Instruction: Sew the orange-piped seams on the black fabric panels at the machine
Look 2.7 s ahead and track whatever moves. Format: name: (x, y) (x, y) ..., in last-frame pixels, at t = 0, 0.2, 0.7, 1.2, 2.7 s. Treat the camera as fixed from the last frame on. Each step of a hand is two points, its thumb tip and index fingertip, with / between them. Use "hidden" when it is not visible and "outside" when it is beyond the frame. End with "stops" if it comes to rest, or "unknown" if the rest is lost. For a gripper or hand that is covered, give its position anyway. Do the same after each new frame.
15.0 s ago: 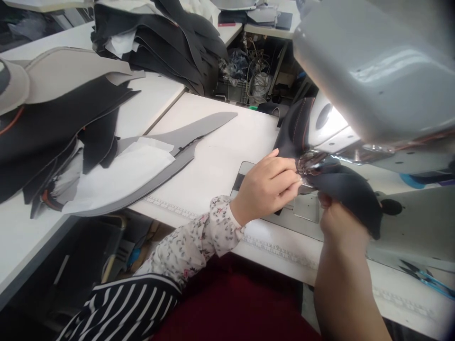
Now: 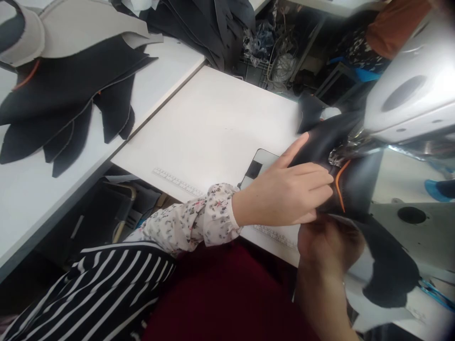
left hand: (315, 198)/(324, 193) (318, 191)/(324, 192) (330, 188)/(333, 186) (323, 176)/(331, 175) (181, 92)/(179, 65)

